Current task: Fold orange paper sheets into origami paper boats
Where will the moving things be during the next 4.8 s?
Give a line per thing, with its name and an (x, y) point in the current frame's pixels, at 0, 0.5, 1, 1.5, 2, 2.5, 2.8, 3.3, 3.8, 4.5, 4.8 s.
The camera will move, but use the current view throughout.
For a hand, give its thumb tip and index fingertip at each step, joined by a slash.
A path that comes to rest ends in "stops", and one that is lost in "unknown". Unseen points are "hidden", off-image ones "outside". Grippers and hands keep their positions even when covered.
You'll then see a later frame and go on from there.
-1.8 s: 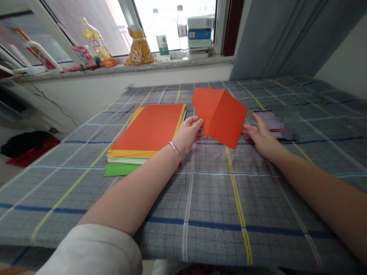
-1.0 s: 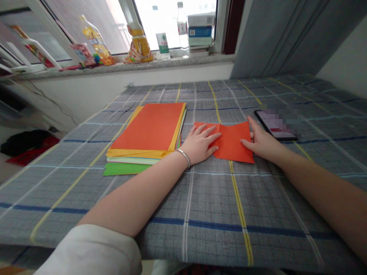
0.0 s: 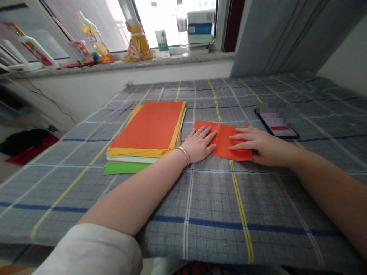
creased orange paper sheet: (226, 141) (224, 140) (225, 140) (225, 142) (228, 141) (231, 118) (223, 138) (235, 139) (229, 135) (226, 134) (227, 139)
left hand: (215, 145)/(215, 131) (215, 151)/(222, 137) (217, 154)/(222, 138) (208, 143)/(211, 129) (211, 136)/(218, 133) (210, 125)/(203, 110) (215, 135)/(193, 113) (211, 144)/(216, 139) (213, 144)/(211, 143) (209, 151)/(213, 149) (211, 153)/(216, 149)
right hand: (246, 153)/(231, 151) (234, 146)/(240, 150) (231, 144)/(233, 144) (239, 157)/(231, 156) (240, 150)/(231, 150) (240, 130)/(244, 120) (240, 130)/(246, 121) (246, 133)/(244, 119) (240, 145)/(237, 144) (231, 145)/(243, 155) (241, 161)/(236, 162)

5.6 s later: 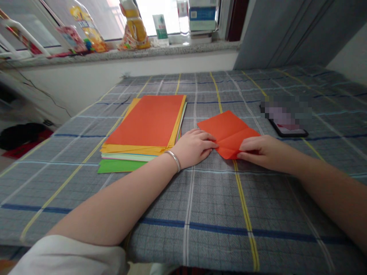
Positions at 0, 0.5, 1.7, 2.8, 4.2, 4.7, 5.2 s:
left hand: (212, 149)/(217, 148) (212, 146)/(219, 140) (219, 158)/(223, 145) (217, 157)/(222, 144) (220, 160)/(220, 147) (215, 158)/(211, 152) (219, 157)/(223, 146)
right hand: (236, 155)/(247, 162) (240, 142)/(254, 147) (238, 140)/(247, 143) (238, 141)/(245, 143) (238, 140)/(244, 137) stops

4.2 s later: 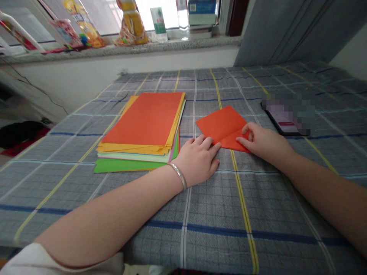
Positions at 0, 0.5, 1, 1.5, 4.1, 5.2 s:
left hand: (220, 160)/(220, 146) (214, 157)/(210, 151) (219, 156)/(222, 145) (218, 156)/(221, 146) (213, 157)/(219, 146) (218, 150)/(218, 147)
right hand: (238, 139)/(244, 136) (238, 139)/(244, 137) (238, 139)/(244, 137) (241, 138)/(243, 137) (251, 155)/(257, 164) (233, 150)/(232, 149)

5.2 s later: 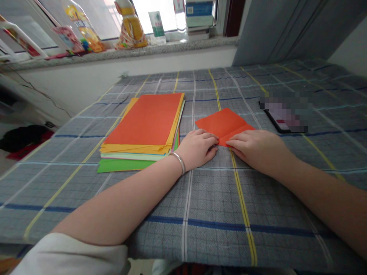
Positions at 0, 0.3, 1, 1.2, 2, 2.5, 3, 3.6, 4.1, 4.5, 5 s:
creased orange paper sheet: (225, 126) (224, 124) (221, 125) (218, 124) (220, 123) (221, 124) (218, 92) (227, 134) (224, 135) stops
left hand: (217, 149)/(218, 145) (220, 145)/(217, 143) (217, 142)/(214, 141) (212, 138)/(210, 139) (207, 133)/(205, 136) (217, 140)/(214, 137) (201, 113)/(204, 114) (206, 135)/(198, 117) (209, 143)/(212, 132) (212, 145)/(216, 134) (213, 150)/(220, 138)
right hand: (232, 148)/(231, 148) (230, 143)/(235, 148) (238, 141)/(239, 146) (247, 136)/(248, 140) (247, 131)/(246, 132) (248, 130)/(242, 127) (244, 124)/(262, 92) (244, 132)/(261, 104) (251, 142)/(235, 133) (240, 152)/(232, 155) (230, 140)/(238, 145)

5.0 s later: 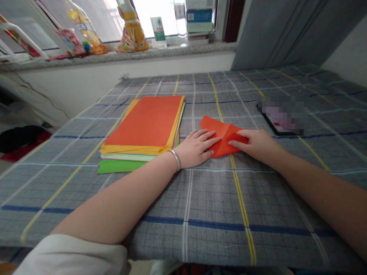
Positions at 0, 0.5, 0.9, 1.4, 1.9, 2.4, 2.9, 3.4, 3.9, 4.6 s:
left hand: (213, 152)/(219, 139) (214, 151)/(218, 138) (214, 155)/(218, 138) (214, 153)/(215, 147) (209, 149)/(207, 150) (206, 138)/(206, 140) (216, 151)/(220, 147) (210, 147)/(214, 147) (214, 152)/(212, 153) (211, 140)/(214, 136)
right hand: (229, 142)/(236, 147) (227, 139)/(233, 143) (234, 139)/(234, 139) (240, 133)/(239, 133) (234, 145)/(249, 148) (234, 141)/(246, 144) (240, 140)/(249, 143) (235, 140)/(246, 143) (234, 141)/(246, 144) (244, 135)/(244, 135)

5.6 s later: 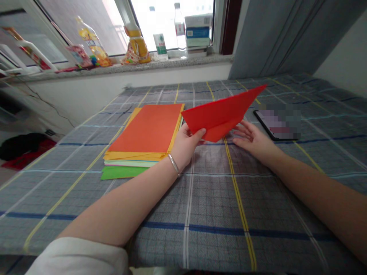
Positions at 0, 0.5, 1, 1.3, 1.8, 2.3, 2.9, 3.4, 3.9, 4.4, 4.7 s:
creased orange paper sheet: (221, 116) (216, 118) (224, 140) (222, 140) (224, 139) (221, 138) stops
left hand: (207, 131)/(201, 125) (210, 136)/(201, 123) (207, 144)/(213, 141) (208, 159)/(217, 150) (212, 155)/(214, 159) (210, 156)/(212, 160) (212, 155)/(215, 154) (211, 155)/(219, 157) (213, 160)/(219, 159) (217, 160)/(223, 158) (217, 160)/(221, 159)
right hand: (231, 140)/(236, 118) (241, 130)/(239, 122) unknown

